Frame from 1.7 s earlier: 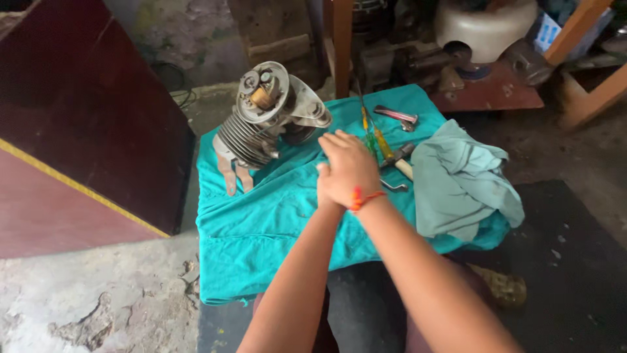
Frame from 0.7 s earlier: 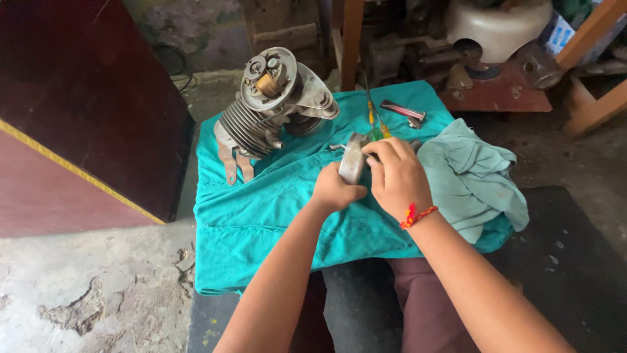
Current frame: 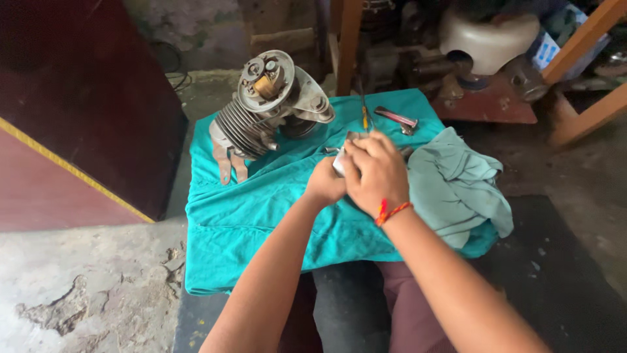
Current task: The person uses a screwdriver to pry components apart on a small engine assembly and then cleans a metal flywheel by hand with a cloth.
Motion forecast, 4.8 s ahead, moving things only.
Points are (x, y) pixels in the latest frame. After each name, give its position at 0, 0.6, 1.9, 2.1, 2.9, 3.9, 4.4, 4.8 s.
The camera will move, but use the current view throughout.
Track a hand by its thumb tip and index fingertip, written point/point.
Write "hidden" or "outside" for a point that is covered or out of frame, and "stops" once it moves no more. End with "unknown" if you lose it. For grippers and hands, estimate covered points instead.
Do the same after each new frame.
small dark piece of emery cloth: hidden (358, 148) (346, 157) (351, 171) hidden (356, 159) stops
left hand: (358, 178)/(356, 172) (366, 176)/(356, 159) (358, 175)/(352, 173) (361, 176)/(351, 171) (362, 185)/(350, 175) (359, 169)/(351, 168) (362, 180)/(349, 172) (361, 188)/(348, 173)
right hand: (342, 155)/(344, 141) (349, 154)/(356, 134) (343, 169)/(346, 142) (348, 188)/(349, 153) (351, 148)/(357, 149) (343, 159)/(348, 140) (344, 152)/(347, 137) (357, 131)/(358, 128)

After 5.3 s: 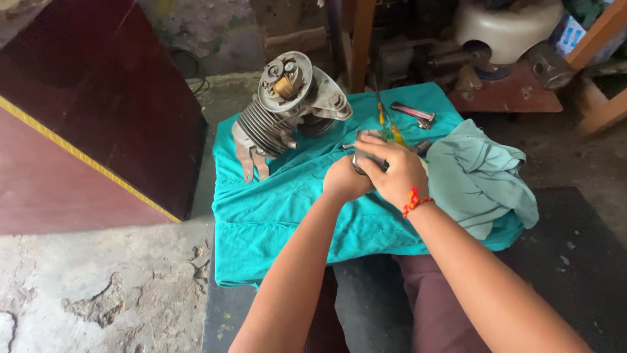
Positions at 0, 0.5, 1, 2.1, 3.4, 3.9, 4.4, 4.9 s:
round metal flywheel: (361, 159) (360, 155) (364, 153) (370, 147) (367, 156) stops
small dark piece of emery cloth: (370, 159) (368, 166) hidden hidden hidden hidden (371, 127) (378, 143)
right hand: (362, 162)/(359, 146) (358, 166)/(355, 149) (357, 161)/(359, 147) (389, 146)/(386, 139) (365, 131)/(370, 131) (359, 129)/(365, 131) (356, 129)/(357, 122) (366, 153)/(369, 129)

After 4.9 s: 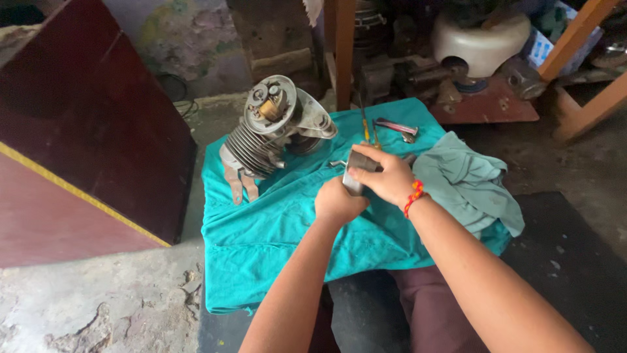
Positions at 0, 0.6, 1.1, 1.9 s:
right hand: (352, 172)/(354, 149) (351, 189)/(352, 157) (355, 162)/(355, 145) (359, 164)/(359, 164)

